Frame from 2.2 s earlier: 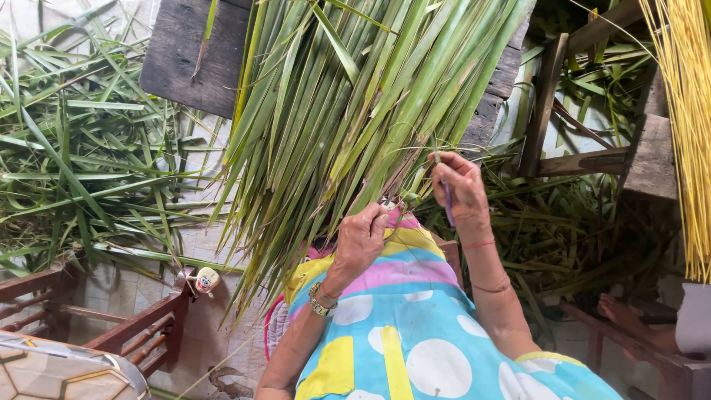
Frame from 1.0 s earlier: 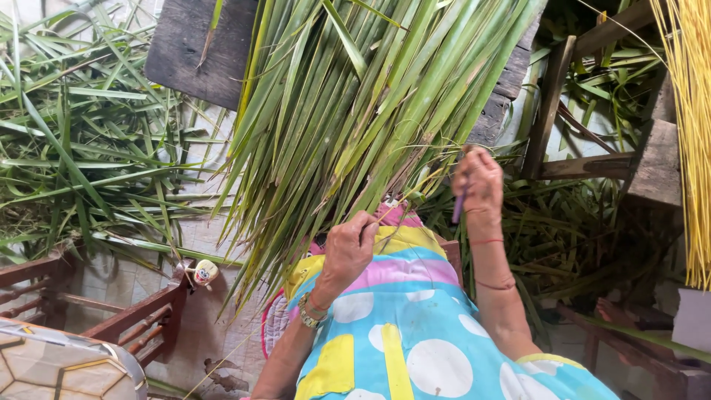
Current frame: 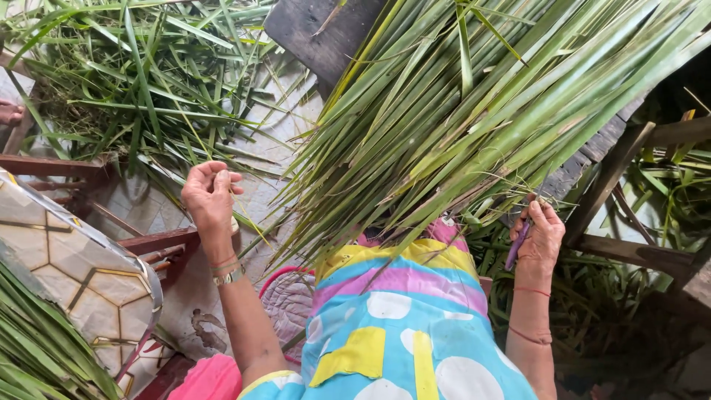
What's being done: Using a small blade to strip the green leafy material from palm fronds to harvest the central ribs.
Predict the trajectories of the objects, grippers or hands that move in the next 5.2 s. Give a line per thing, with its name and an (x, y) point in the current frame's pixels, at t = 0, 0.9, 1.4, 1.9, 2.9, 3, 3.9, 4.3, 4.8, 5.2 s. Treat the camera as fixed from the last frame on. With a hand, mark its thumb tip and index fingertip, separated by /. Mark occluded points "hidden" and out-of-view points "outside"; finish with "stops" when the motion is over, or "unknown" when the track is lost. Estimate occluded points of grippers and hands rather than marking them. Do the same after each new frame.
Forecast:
small knife with purple handle: (522, 233) (518, 232) (535, 223) (539, 220) (577, 234) (583, 236) (567, 230) (493, 208) (488, 209) (486, 210)
palm leaflet with central rib: hidden hidden hidden hidden (585, 155) (566, 187) (523, 135) (512, 141) (488, 156) (482, 158)
left hand: (223, 170)/(222, 166) (284, 157)/(280, 155) (318, 118)/(319, 109) (460, 131)/(455, 125) (515, 209)/(556, 188) (542, 197)/(584, 182) (462, 181)/(459, 175) (472, 178)/(468, 161) (466, 176)/(466, 173) (467, 179)/(464, 176)
right hand: (536, 201)/(533, 196) (526, 201)/(524, 197) (543, 201)/(543, 195) (545, 205)/(542, 196) (567, 218)/(562, 190) (558, 255)/(550, 240) (571, 200)/(581, 198) (489, 222)/(498, 206) (485, 223)/(490, 207) (483, 222)/(489, 208)

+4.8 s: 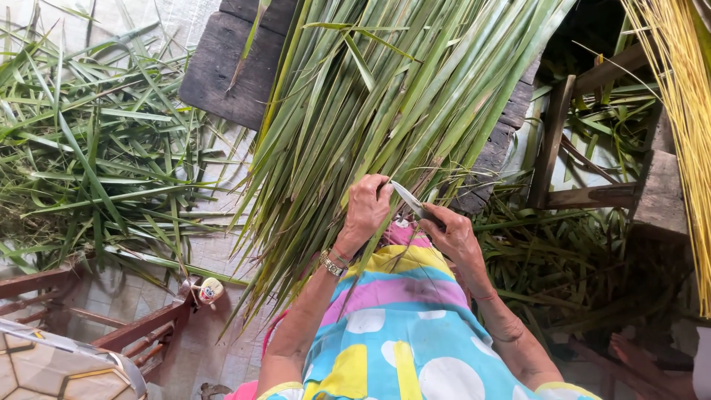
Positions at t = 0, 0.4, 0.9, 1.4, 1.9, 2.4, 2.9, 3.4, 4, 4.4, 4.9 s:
small knife with purple handle: (420, 209) (419, 210) (413, 203) (412, 188) (461, 160) (449, 164) (538, 158) (597, 185) (475, 222) (472, 205) (531, 188)
palm leaflet with central rib: (402, 161) (399, 164) (396, 170) (409, 178) (468, 143) (444, 161) (431, 170) (436, 179) (449, 151) (481, 167) (421, 155)
left hand: (389, 185)/(389, 182) (391, 187)/(389, 185) (387, 188)/(384, 190) (388, 192)/(391, 187) (351, 217)/(356, 212) (389, 198)/(394, 192) (323, 209)/(329, 207) (317, 192)/(319, 186) (413, 178)/(416, 174) (431, 209)/(429, 204) (429, 189)/(431, 188)
right hand: (421, 223)/(422, 206) (419, 223)/(422, 208) (412, 217)/(413, 199) (410, 199)/(413, 175) (455, 169)/(464, 148) (445, 176)/(452, 154) (530, 160)/(544, 147) (602, 179)/(619, 167) (466, 182)/(464, 180) (471, 169)/(477, 180) (523, 182)/(522, 192)

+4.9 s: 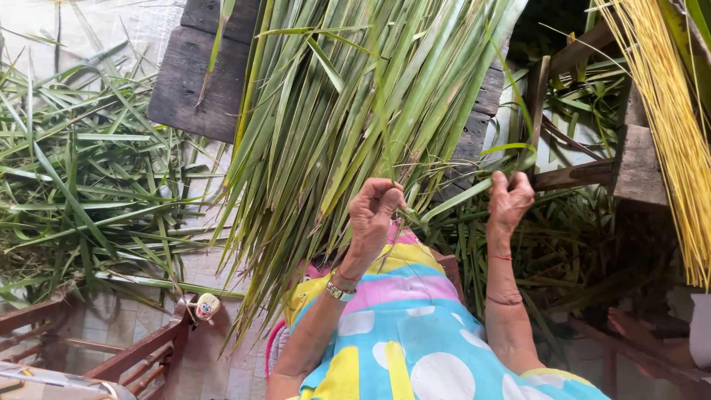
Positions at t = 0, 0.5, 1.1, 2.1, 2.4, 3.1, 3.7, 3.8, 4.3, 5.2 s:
small knife with purple handle: (507, 176) (457, 192) (429, 206) (420, 230) (417, 224) (416, 209) (431, 208) (420, 217) (413, 209) (476, 176)
palm leaflet with central rib: (387, 156) (413, 164) (418, 183) (434, 166) (428, 165) (432, 172) (433, 170) (434, 164) (430, 161) (446, 165)
left hand: (399, 188)/(401, 187) (400, 189)/(409, 186) (402, 203)/(409, 204) (402, 194)/(405, 202) (404, 194)/(404, 199) (409, 203)/(411, 213) (395, 210)/(401, 216) (393, 202)/(399, 206) (390, 203)/(395, 207) (339, 246)/(339, 249)
right hand: (499, 170)/(499, 180) (455, 196)/(454, 177) (424, 196)/(426, 178) (411, 217)/(406, 190) (412, 218)/(407, 191) (416, 214)/(414, 191) (423, 193)/(420, 174) (412, 206)/(409, 186) (408, 204)/(405, 180) (481, 147)/(477, 131)

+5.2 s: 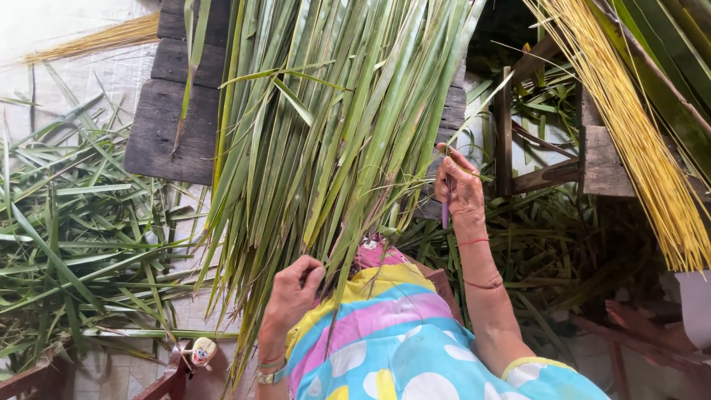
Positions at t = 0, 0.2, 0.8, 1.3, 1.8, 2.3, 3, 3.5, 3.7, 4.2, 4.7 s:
small knife with purple handle: (447, 187) (453, 187) (464, 182) (488, 179) (373, 233) (382, 231) (414, 219) (437, 202) (424, 208) (421, 215) (440, 200)
palm leaflet with central rib: (417, 180) (409, 187) (377, 210) (339, 190) (393, 192) (402, 190) (417, 164) (427, 166) (426, 162) (419, 171) (407, 197)
left hand: (322, 271)/(323, 275) (303, 286)/(307, 282) (248, 301)/(254, 298) (247, 288)/(252, 286) (365, 217)/(365, 218) (372, 221)/(372, 225) (366, 241)/(370, 245) (336, 271)/(339, 272) (355, 260)/(361, 258) (370, 239)/(374, 245) (337, 272)/(341, 277)
right hand: (447, 159)/(442, 144) (456, 157)/(452, 141) (470, 150)/(466, 136) (498, 142)/(497, 132) (374, 243)/(369, 208) (382, 237)/(377, 212) (409, 195)/(405, 174) (439, 169)/(436, 155) (423, 180)/(420, 165) (419, 192)/(414, 173) (442, 173)/(438, 157)

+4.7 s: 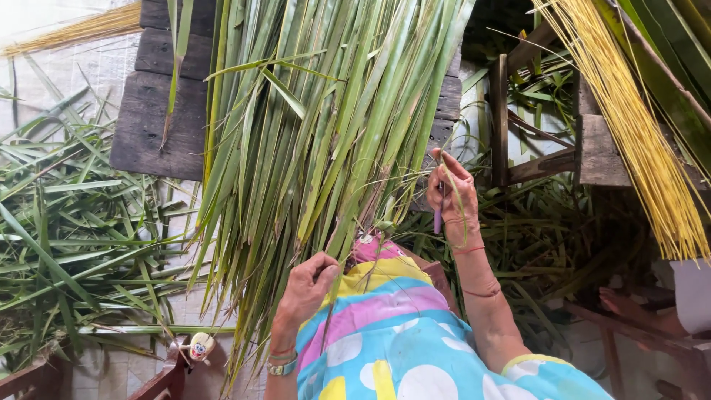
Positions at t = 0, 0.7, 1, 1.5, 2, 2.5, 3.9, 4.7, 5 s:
small knife with purple handle: (439, 193) (469, 180) (472, 166) (380, 225) (384, 215) (390, 214) (433, 205) (428, 212) (427, 218)
palm leaflet with central rib: (405, 191) (383, 214) (212, 206) (294, 226) (321, 233) (344, 226) (345, 241) (113, 296) (104, 290)
left hand: (336, 268)/(340, 273) (292, 283)/(295, 283) (241, 232)/(240, 228) (287, 228)/(285, 228) (347, 232)/(350, 222) (359, 217)/(362, 221) (358, 235)/(364, 247) (114, 300)/(146, 296) (133, 301)/(125, 292)
right hand: (441, 166)/(437, 150) (486, 142)/(484, 130) (460, 172)/(463, 159) (372, 218)/(363, 197) (378, 204)/(371, 191) (381, 211)/(380, 199) (437, 163)/(431, 151) (421, 182)/(419, 175) (417, 189)/(415, 184)

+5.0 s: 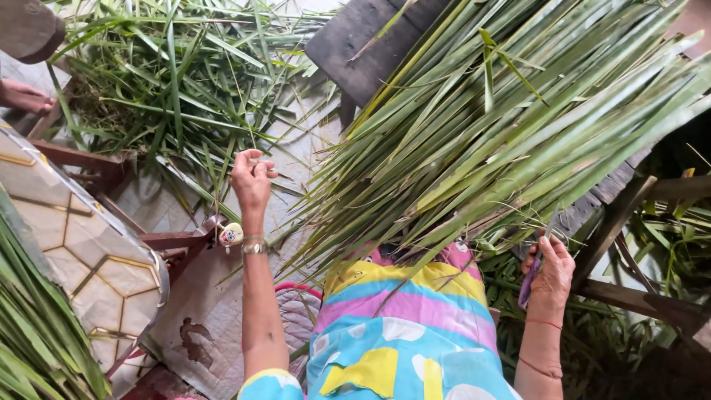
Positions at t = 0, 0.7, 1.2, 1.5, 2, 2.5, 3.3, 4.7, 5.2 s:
small knife with purple handle: (534, 267) (554, 263) (552, 250) (539, 241) (529, 233) (597, 301) (695, 288) (481, 234) (482, 235)
green palm leaflet: hidden hidden hidden hidden (535, 203) (563, 226) (624, 204) (481, 191) (480, 190)
left hand: (262, 163)/(263, 152) (288, 163)/(285, 155) (430, 166)/(428, 158) (436, 159)/(437, 159) (485, 328)/(482, 332) (564, 236)/(585, 222) (466, 209)/(447, 202) (460, 202)/(462, 202) (459, 203)/(462, 203)
right hand: (546, 236)/(545, 231) (553, 248)/(559, 242) (552, 236)/(554, 228) (536, 231)/(537, 222) (528, 194)/(522, 182) (562, 310)/(547, 285) outside (478, 245)/(482, 234) (479, 245)/(484, 235)

